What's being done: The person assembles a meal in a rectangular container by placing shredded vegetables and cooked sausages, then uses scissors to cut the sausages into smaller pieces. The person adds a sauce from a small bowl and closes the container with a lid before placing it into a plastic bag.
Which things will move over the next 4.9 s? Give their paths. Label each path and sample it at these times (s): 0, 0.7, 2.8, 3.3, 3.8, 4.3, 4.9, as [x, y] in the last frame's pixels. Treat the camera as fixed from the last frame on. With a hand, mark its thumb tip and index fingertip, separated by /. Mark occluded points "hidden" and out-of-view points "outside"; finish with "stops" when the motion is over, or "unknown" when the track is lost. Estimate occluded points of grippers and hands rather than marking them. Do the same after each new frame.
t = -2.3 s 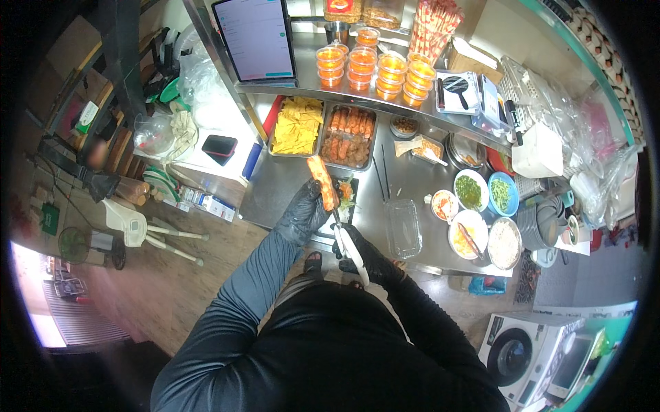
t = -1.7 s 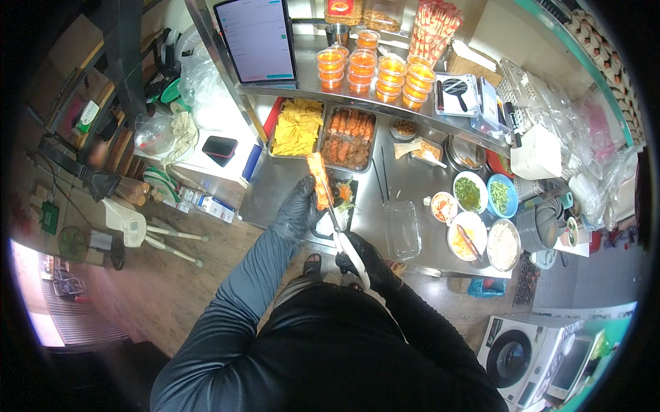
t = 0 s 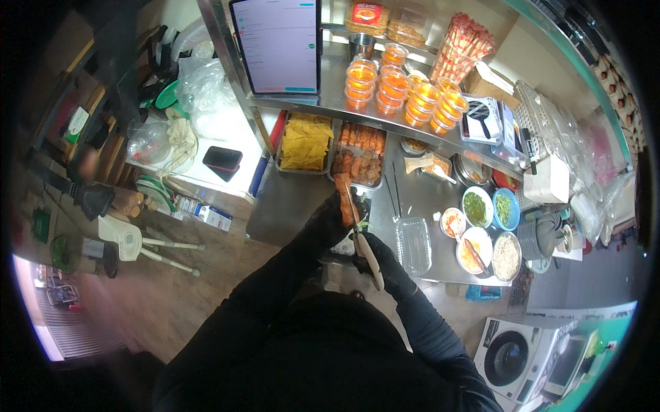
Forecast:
white-handled kitchen scissors: [362, 244] [370, 248] [388, 241] stops
grilled orange sausage: [345, 200] [357, 218] [344, 229] stops
left hand: [352, 205]/[359, 203] [359, 217]/[365, 218] [338, 227]/[338, 227] [338, 233]/[337, 224] [342, 247]/[342, 234] [333, 244]/[335, 236] [349, 196]/[348, 187]
right hand: [352, 262]/[356, 235] [362, 267]/[358, 247] [355, 236]/[358, 226] [357, 239]/[359, 233] [350, 244]/[351, 241] [352, 242]/[359, 236] [389, 260]/[393, 250]

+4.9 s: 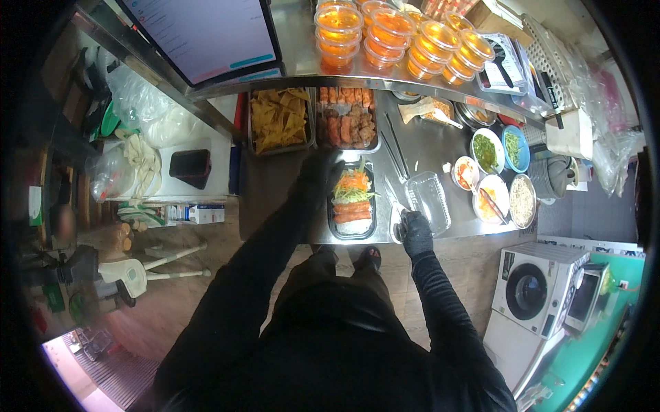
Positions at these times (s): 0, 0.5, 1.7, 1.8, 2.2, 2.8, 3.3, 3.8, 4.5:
white-handled kitchen scissors: [396, 210] [395, 208] [395, 230] [388, 224] [384, 218] [390, 225] [385, 211] stops
grilled orange sausage: hidden [339, 100] [323, 112] [331, 120] hidden hidden hidden hidden hidden
lumpy reddish grilled sausage: [334, 131] [334, 131] [334, 131] [334, 131] [334, 131] [344, 124] [371, 140] [378, 144] [375, 150]
left hand: [345, 165]/[341, 155] [343, 105]/[335, 94] [314, 106]/[323, 108] [326, 117]/[335, 120] [335, 97]/[328, 96] [346, 126]/[346, 123] [358, 142]/[368, 136] [367, 138]/[380, 131] [362, 144]/[375, 143]
right hand: [403, 223]/[404, 212] [398, 231]/[404, 218] [378, 251]/[390, 226] [369, 245]/[381, 220] [369, 239]/[378, 218] [376, 245]/[383, 228] [367, 237]/[366, 207] [365, 231]/[368, 202] [366, 231]/[371, 206]

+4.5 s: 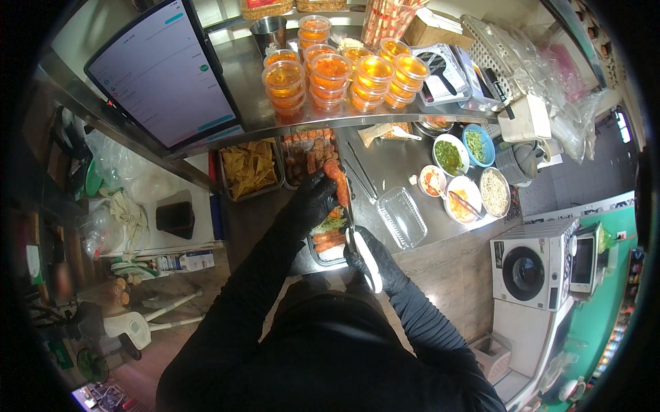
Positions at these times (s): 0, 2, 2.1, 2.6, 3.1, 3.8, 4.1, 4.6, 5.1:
white-handled kitchen scissors: [355, 236] [355, 254] [353, 256] [353, 252] [351, 248] [356, 251] [376, 250] [370, 237] [378, 243]
lumpy reddish grilled sausage: [338, 182] [337, 213] [337, 216] [341, 218] [341, 220] [340, 207] [312, 165] [311, 151] [376, 197]
left hand: [326, 179]/[338, 175] [331, 203]/[340, 211] [332, 207]/[340, 213] [330, 213]/[338, 220] [330, 215]/[341, 220] [334, 198]/[335, 211] [311, 161]/[312, 162] [302, 141]/[301, 144] [364, 195]/[364, 194]
right hand: [343, 255]/[344, 232] [344, 273]/[342, 253] [343, 274]/[341, 255] [341, 270]/[339, 254] [339, 269]/[338, 253] [352, 261]/[346, 256] [370, 262]/[369, 258] [372, 253]/[383, 233] [381, 208]/[380, 199]

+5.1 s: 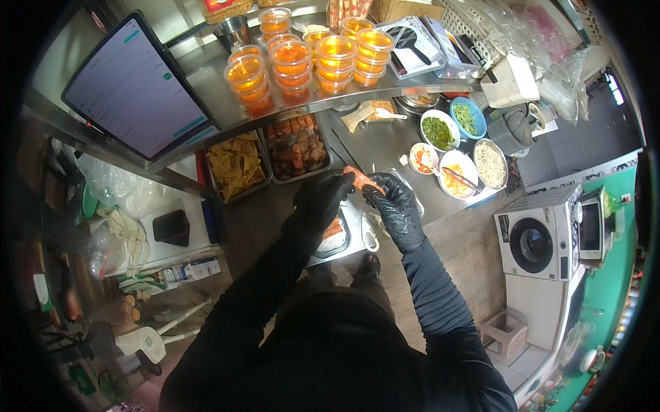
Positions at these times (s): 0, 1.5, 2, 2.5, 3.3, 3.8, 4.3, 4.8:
lumpy reddish grilled sausage: [362, 180] [363, 191] [359, 198] [362, 198] [330, 233] [329, 242] [334, 244] [322, 159]
left hand: [348, 179]/[349, 179] [354, 197]/[351, 196] [351, 228]/[351, 202] [349, 204]/[349, 199] [319, 238]/[316, 229] [318, 248]/[311, 235] [313, 241]/[302, 225] [289, 163]/[293, 149]
right hand: [368, 191]/[366, 181] [375, 204]/[373, 194] [379, 207]/[380, 193] [373, 208]/[373, 195] [344, 232]/[343, 223] [340, 239]/[346, 235] [351, 237]/[348, 229] [335, 161]/[335, 159]

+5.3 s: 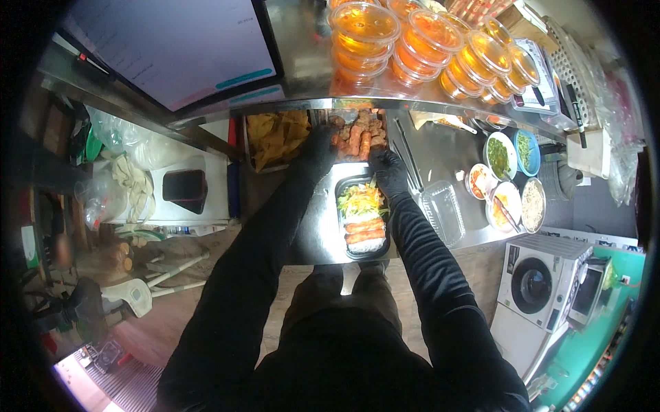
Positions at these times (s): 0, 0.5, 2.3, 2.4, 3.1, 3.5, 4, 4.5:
white-handled kitchen scissors: [409, 236] [405, 233] [416, 257] [416, 258] [419, 259] [415, 262] [417, 269] [411, 262]
grilled orange sausage: hidden hidden [405, 165] [406, 166] [409, 171] [405, 174] [402, 187] [401, 198]
left hand: [334, 144]/[336, 128] [345, 127]/[337, 118] [392, 162]/[404, 158] [393, 163]/[405, 158] [400, 170]/[414, 160] [395, 173]/[410, 168] [388, 173]/[407, 182] [391, 178]/[405, 186]
right hand: [369, 156]/[371, 151] [403, 220]/[410, 208] [397, 282]/[398, 227] [398, 283]/[399, 227] [401, 277]/[398, 234] [396, 274]/[396, 247] [398, 279]/[391, 256] [394, 273]/[390, 251]

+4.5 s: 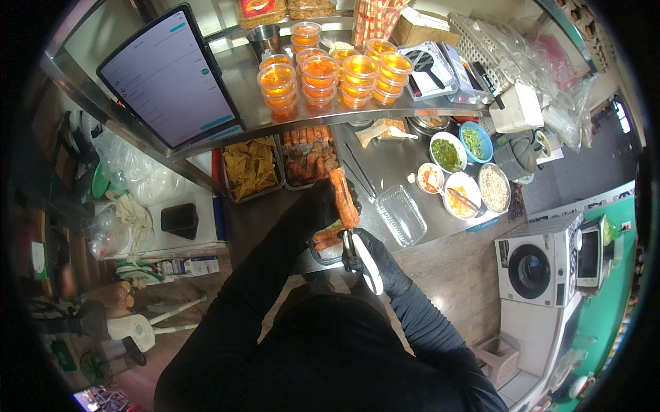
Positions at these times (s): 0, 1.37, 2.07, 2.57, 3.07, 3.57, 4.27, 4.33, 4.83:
white-handled kitchen scissors: [353, 239] [344, 246] [375, 229] stops
grilled orange sausage: [344, 198] [333, 188] [337, 229] [340, 253] [336, 251] stops
left hand: [331, 182]/[347, 188] [324, 178]/[337, 187] [311, 131]/[304, 129] [344, 257]/[337, 249] [325, 262]/[324, 245] [329, 259]/[327, 235] [323, 254]/[317, 237] [323, 253]/[316, 237] [310, 244]/[305, 233]
right hand: [345, 255]/[340, 239] [344, 259]/[340, 250] [377, 244]/[383, 229] [343, 256]/[341, 250] [344, 254]/[348, 242] [344, 253]/[338, 233] [341, 254]/[340, 232] [341, 254]/[339, 234] [380, 244]/[383, 235]

